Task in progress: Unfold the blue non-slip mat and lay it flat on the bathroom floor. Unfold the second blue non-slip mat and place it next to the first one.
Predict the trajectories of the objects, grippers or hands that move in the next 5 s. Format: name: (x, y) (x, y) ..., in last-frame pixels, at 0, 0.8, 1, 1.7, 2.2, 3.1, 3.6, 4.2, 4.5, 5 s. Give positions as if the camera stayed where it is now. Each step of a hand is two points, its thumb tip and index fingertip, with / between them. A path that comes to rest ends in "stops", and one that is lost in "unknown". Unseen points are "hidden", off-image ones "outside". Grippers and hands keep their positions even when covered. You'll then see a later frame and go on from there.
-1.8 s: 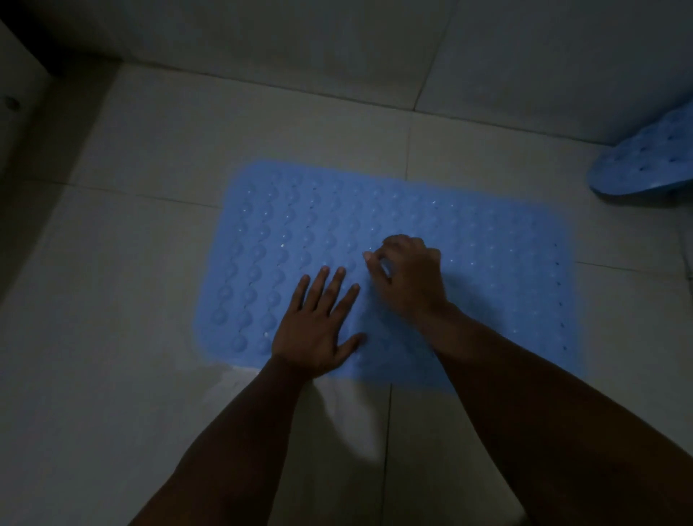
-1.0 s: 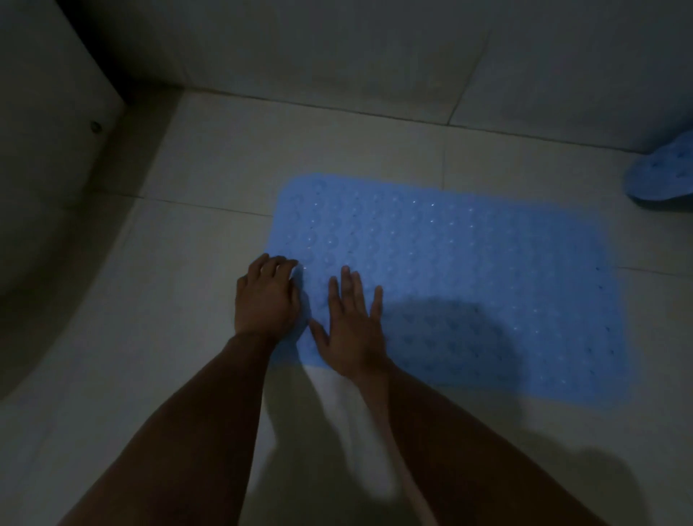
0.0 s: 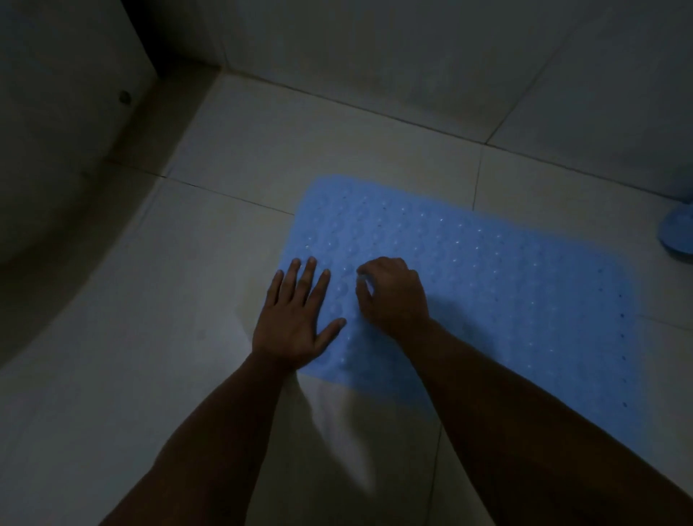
blue non-slip bath mat: (679, 230) (679, 230) (679, 230) (679, 230) (679, 230) outside outside outside outside outside

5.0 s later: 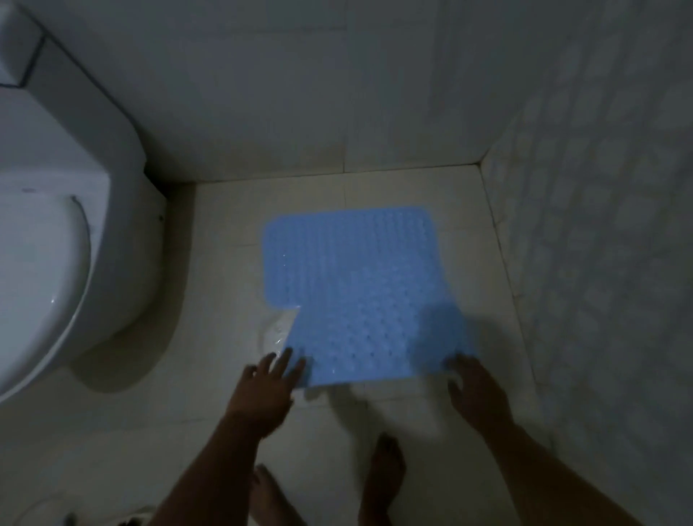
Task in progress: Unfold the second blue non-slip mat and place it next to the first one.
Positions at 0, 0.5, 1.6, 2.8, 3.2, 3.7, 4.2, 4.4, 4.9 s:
blue non-slip bath mat: (377, 325) (360, 359) stops
left hand: (281, 422)/(293, 371) (314, 419)/(305, 389) (324, 338)/(308, 318) (313, 333)/(298, 315) (303, 332)/(286, 315) (282, 329)/(279, 317) (274, 329)/(272, 318) (294, 329)/(292, 317) (347, 336)/(333, 316)
right hand: (454, 384)/(456, 363) (388, 407)/(393, 394) (367, 335)/(389, 319) (363, 321)/(376, 308) (326, 312)/(328, 303) (293, 331)/(298, 313) (287, 338)/(297, 316) (308, 308)/(307, 303) (357, 312)/(353, 308)

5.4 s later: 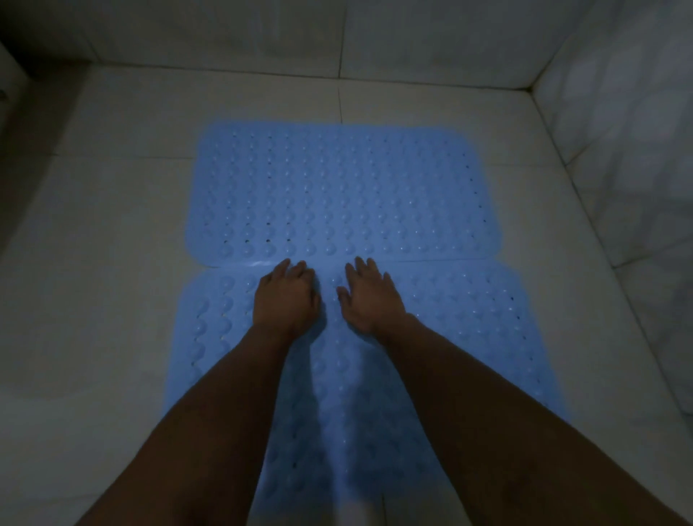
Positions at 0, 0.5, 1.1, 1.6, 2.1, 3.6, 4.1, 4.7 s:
left hand: (312, 295)/(307, 273) (301, 288)/(296, 273) (432, 314)/(407, 278) (423, 278)/(407, 273) (402, 292)/(393, 269) (468, 286)/(462, 269) (460, 282)/(453, 270) (445, 303)/(447, 281)
right hand: (340, 289)/(351, 271) (324, 308)/(347, 273) (447, 253)/(441, 254) (451, 261)/(446, 263) (411, 301)/(432, 272) (471, 304)/(489, 277) (489, 282)/(494, 271) (463, 330)/(488, 293)

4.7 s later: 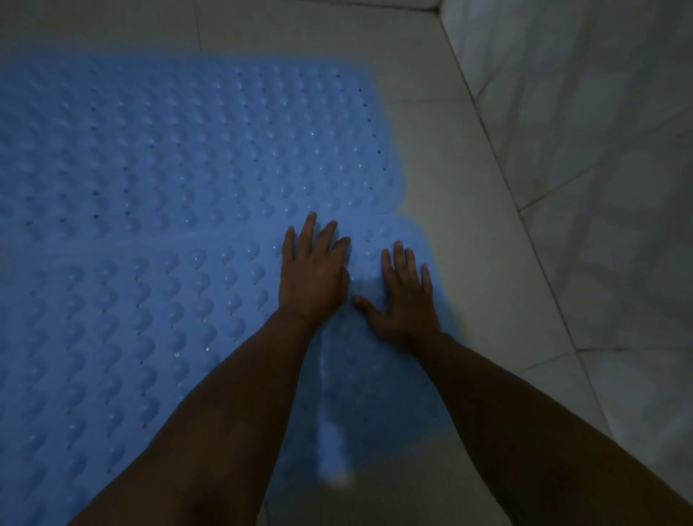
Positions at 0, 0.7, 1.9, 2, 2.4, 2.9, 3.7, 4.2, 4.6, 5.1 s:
left hand: (336, 270)/(338, 244) (389, 312)/(372, 268) (291, 295)/(290, 263) (321, 308)/(305, 262) (336, 322)/(307, 267) (231, 291)/(234, 272) (244, 326)/(226, 280) (265, 341)/(231, 280) (157, 309)/(158, 301) (84, 318)/(86, 300)
right hand: (358, 299)/(386, 253) (391, 244)/(390, 243) (321, 250)/(333, 263) (327, 227)/(333, 240) (334, 229)/(332, 230) (264, 283)/(276, 261) (219, 243)/(231, 249) (249, 230)/(257, 232) (184, 263)/(195, 256) (129, 347)/(167, 286)

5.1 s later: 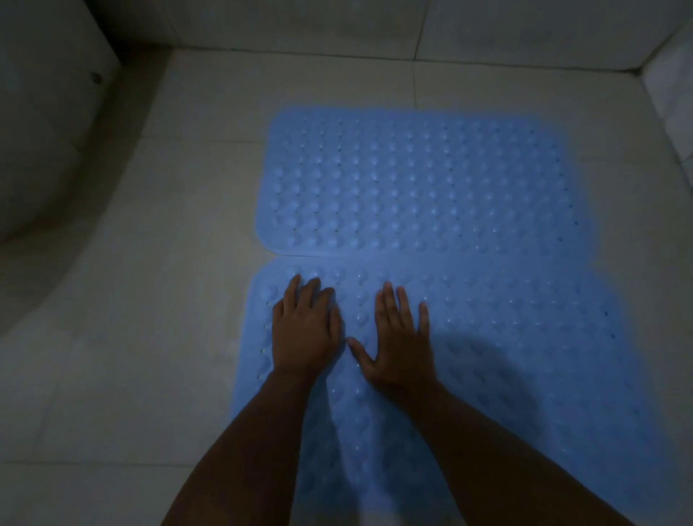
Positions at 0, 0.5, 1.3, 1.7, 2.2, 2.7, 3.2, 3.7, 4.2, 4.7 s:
left hand: (332, 308)/(325, 294) (377, 335)/(361, 294) (320, 317)/(321, 307) (295, 307)/(295, 284) (312, 320)/(294, 286) (326, 333)/(296, 289) (325, 361)/(305, 318) (339, 372)/(305, 316) (286, 328)/(286, 302) (287, 331)/(286, 304)
right hand: (354, 339)/(383, 296) (381, 269)/(383, 274) (357, 293)/(356, 288) (316, 330)/(346, 281) (316, 281)/(319, 272) (345, 293)/(339, 287) (338, 309)/(334, 303) (346, 316)/(341, 309) (302, 367)/(323, 326) (317, 329)/(329, 296)

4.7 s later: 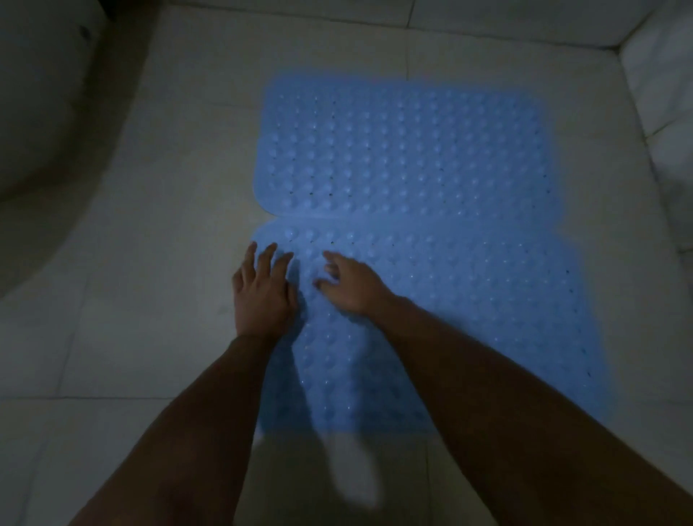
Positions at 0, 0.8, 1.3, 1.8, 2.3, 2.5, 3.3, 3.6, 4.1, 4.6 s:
left hand: (288, 281)/(286, 259) (412, 322)/(396, 276) (369, 304)/(371, 280) (373, 284)/(374, 264) (468, 319)/(458, 276) (468, 322)/(465, 285) (438, 278)/(439, 257) (444, 278)/(440, 257) (536, 348)/(523, 303) (541, 317)/(525, 304)
right hand: (315, 281)/(325, 253) (408, 266)/(407, 253) (386, 323)/(401, 288) (401, 296)/(401, 284) (479, 256)/(470, 251) (479, 256)/(472, 252) (458, 308)/(483, 275) (473, 284)/(476, 276) (563, 263)/(556, 268) (549, 291)/(548, 272)

